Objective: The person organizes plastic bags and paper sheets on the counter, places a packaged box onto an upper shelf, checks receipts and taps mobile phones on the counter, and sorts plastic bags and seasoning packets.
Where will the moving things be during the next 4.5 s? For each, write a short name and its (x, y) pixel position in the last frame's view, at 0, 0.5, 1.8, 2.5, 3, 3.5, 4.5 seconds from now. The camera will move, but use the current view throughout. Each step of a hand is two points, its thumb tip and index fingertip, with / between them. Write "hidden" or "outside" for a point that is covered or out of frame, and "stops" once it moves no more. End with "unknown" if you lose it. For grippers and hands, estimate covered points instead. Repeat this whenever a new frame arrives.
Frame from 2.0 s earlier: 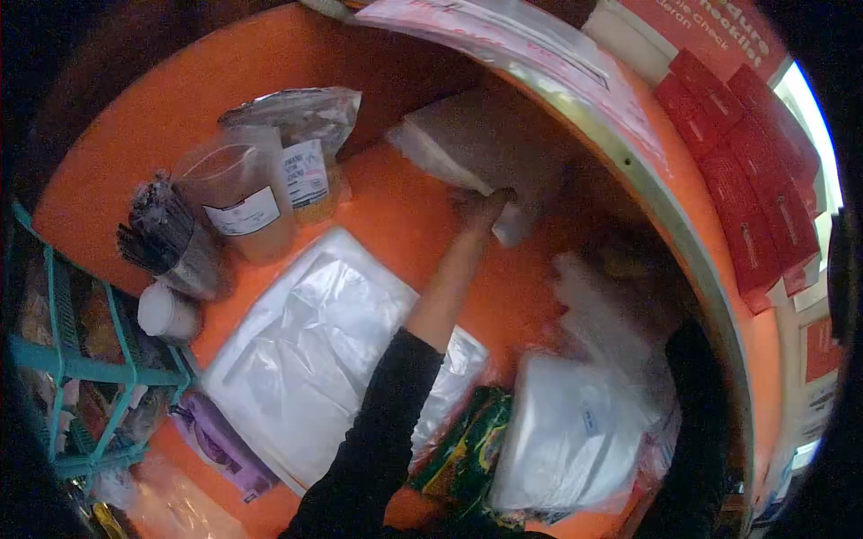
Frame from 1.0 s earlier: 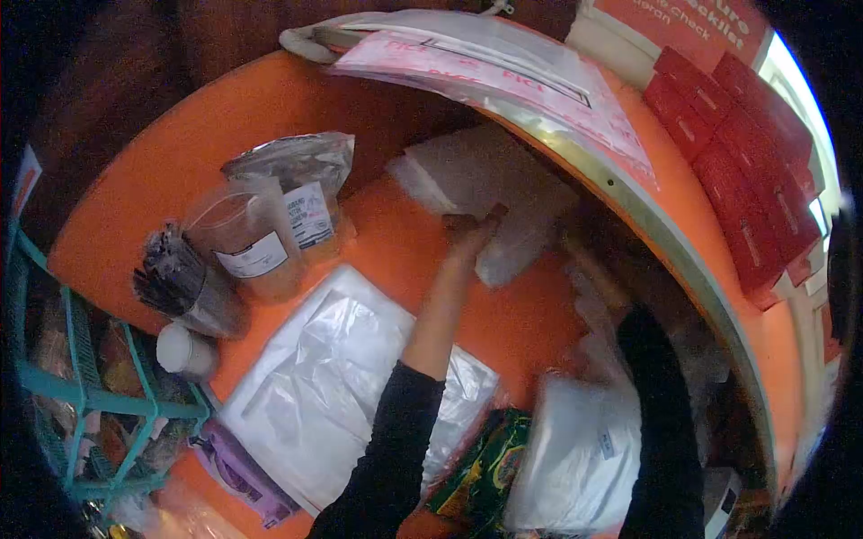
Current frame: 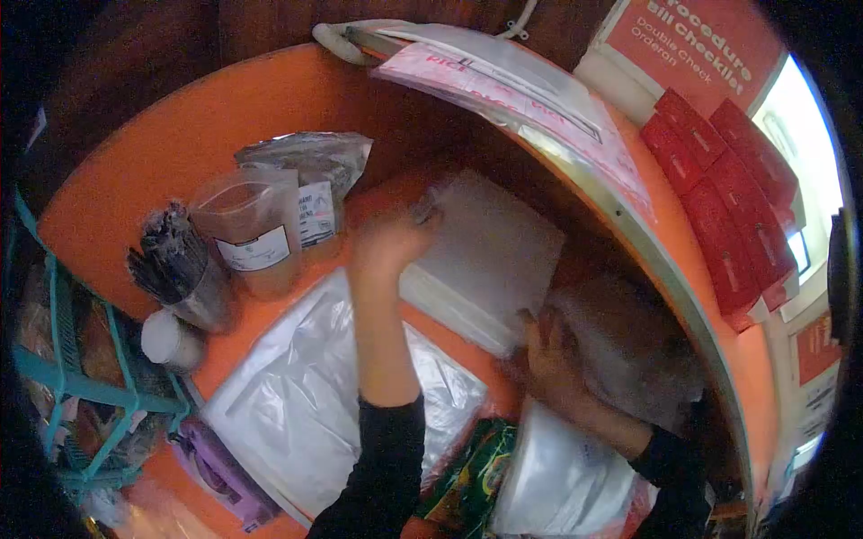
stack of white paper sheets: (483, 259) (476, 242) (472, 200) (467, 200) stops
left hand: (442, 211)/(414, 207) (478, 241)/(440, 240) (439, 211)/(415, 211) (459, 214)/(425, 198) (473, 214)/(433, 193) (442, 211)/(428, 208) unknown
right hand: (503, 362)/(522, 320) (491, 336)/(523, 270) (531, 214)/(529, 222) (512, 210)/(511, 204) (529, 212)/(524, 209) (499, 283)/(506, 276) outside

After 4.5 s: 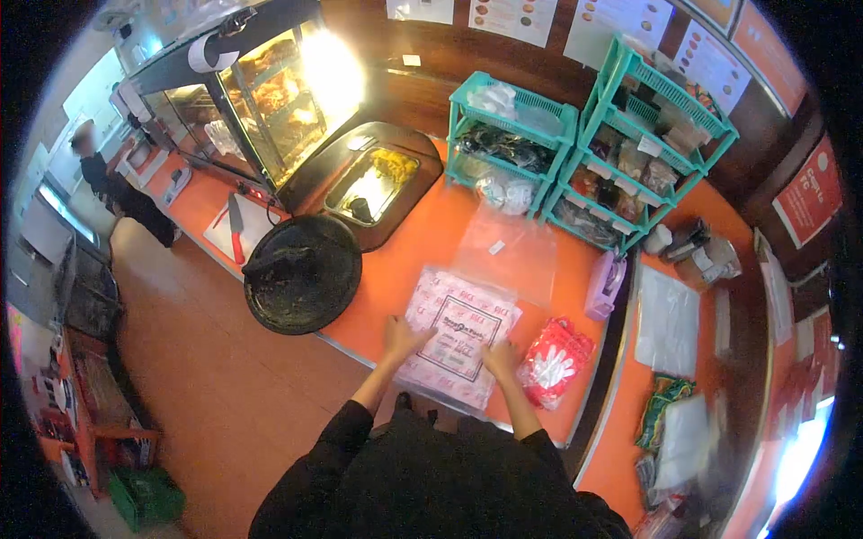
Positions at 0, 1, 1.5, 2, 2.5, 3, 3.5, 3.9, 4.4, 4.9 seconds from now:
pink printed pack of rice wrapping paper: (458, 337) (444, 350) (557, 407) (594, 476) (604, 476) (605, 479) (599, 475) stops
left hand: (433, 332)/(401, 311) (416, 339)/(412, 331) (528, 392)/(528, 387) (565, 483)/(555, 489) (589, 435)/(593, 416) (616, 449)/(624, 425) (607, 428)/(611, 407) (607, 431)/(605, 413) (617, 426)/(624, 410) (621, 435)/(628, 416)
right hand: (482, 346)/(499, 346) (471, 352)/(483, 348) (586, 425)/(598, 413) (614, 465)/(624, 448) (632, 475)/(653, 471) (617, 509)/(610, 516) (608, 511)/(605, 525) (607, 506)/(596, 507) (622, 493)/(639, 497) (634, 451)/(638, 449)

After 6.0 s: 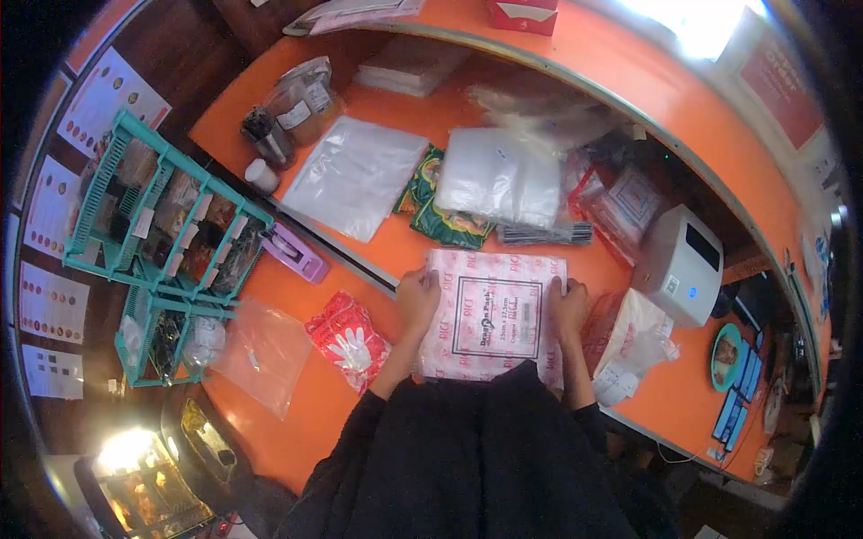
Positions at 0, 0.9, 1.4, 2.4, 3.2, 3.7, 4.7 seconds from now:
pink printed pack of rice wrapping paper: (495, 318) (495, 318) (494, 317) (437, 246) (404, 59) stops
left hand: (434, 274)/(428, 272) (433, 278)/(423, 271) (443, 317)/(443, 319) (376, 266)/(381, 262) (379, 48)/(382, 54) (401, 50)/(393, 62) (405, 57)/(384, 63)
right hand: (557, 279)/(566, 285) (557, 284)/(570, 282) (550, 315)/(564, 317) (511, 232)/(515, 219) unknown

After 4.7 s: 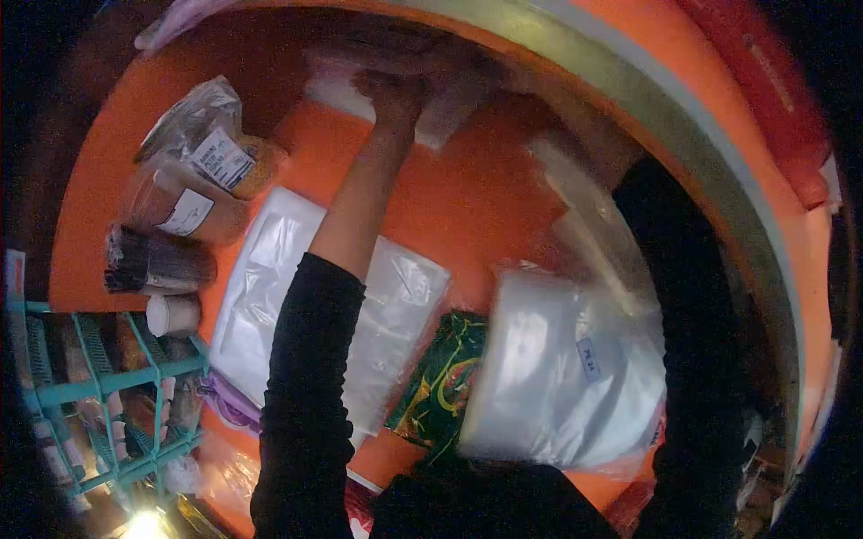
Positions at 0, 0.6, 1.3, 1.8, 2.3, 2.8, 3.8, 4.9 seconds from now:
thin translucent carrier bag: hidden hidden (236, 372) (236, 332) (232, 465) (325, 529) outside outside
pack of clear plastic bags: (593, 222) (593, 222) (614, 225) (604, 195) (603, 185) outside outside (518, 527)
left hand: (404, 52)/(361, 58) (356, 76)/(357, 77) (324, 489)/(324, 481) (260, 305)/(219, 291) (202, 472)/(202, 456) outside outside outside/(556, 533)
right hand: (452, 88)/(462, 47) (558, 145)/(576, 99) (567, 177)/(562, 143) (586, 188)/(587, 157) (623, 203)/(619, 164) unknown

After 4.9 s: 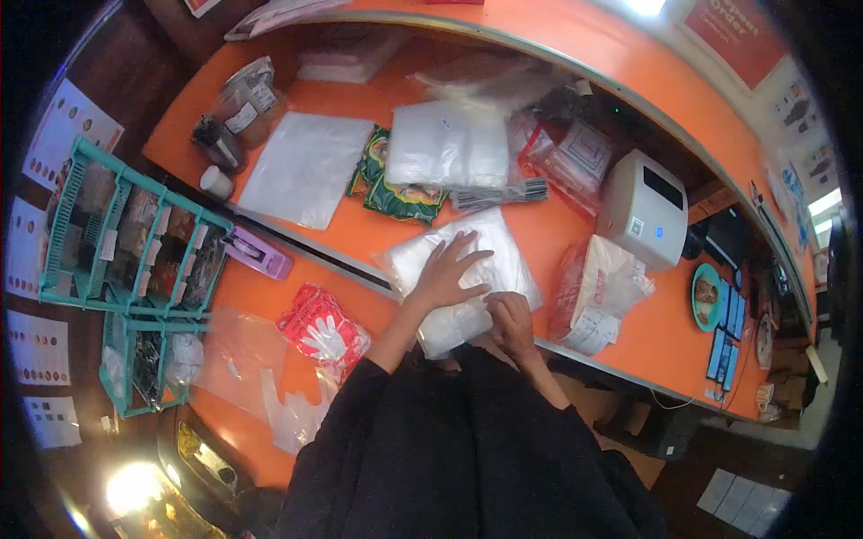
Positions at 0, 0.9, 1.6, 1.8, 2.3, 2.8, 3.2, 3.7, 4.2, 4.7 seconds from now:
left hand: (482, 286)/(489, 255) (458, 303)/(460, 268) (432, 321)/(437, 285) (429, 321)/(433, 286) (444, 331)/(454, 314) (429, 315)/(431, 292) (426, 322)/(433, 296) (447, 325)/(457, 316) (496, 303)/(513, 284) (495, 286)/(520, 266)
right hand: (494, 313)/(492, 306) (485, 300)/(491, 293) (481, 307)/(492, 294) (481, 305)/(492, 291) (486, 318)/(480, 306) (514, 305)/(514, 275) (513, 306)/(509, 275) (502, 308)/(514, 292) (509, 311)/(521, 301) (513, 336)/(515, 332)

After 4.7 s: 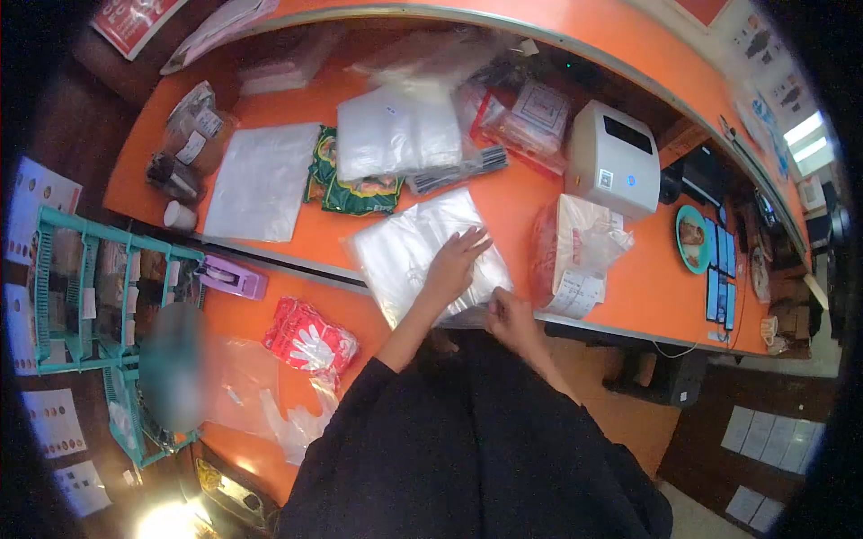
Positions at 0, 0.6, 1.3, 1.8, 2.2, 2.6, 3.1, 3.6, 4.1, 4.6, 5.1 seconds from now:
pack of clear plastic bags: (429, 260) (429, 258) (428, 264) (422, 269) (423, 276) (424, 282) (431, 277) (428, 270) (430, 272) (429, 271) (428, 278)
left hand: (468, 265)/(490, 240) (489, 269)/(489, 248) (426, 292)/(429, 271) (427, 278)/(428, 260) (422, 271)/(426, 259) (398, 352)/(372, 322) (413, 343)/(417, 345) (394, 332)/(397, 339) (444, 336)/(442, 337) (476, 317)/(477, 327) (475, 329)/(479, 334)
right hand: (495, 312)/(497, 308) (513, 341)/(519, 335) (422, 329)/(421, 315) (416, 338)/(420, 333) (431, 371)/(431, 363) (428, 368)/(427, 359) (441, 372)/(430, 369) (488, 366)/(485, 356) (486, 336)/(484, 339) (490, 333)/(492, 332) (507, 351)/(498, 351)

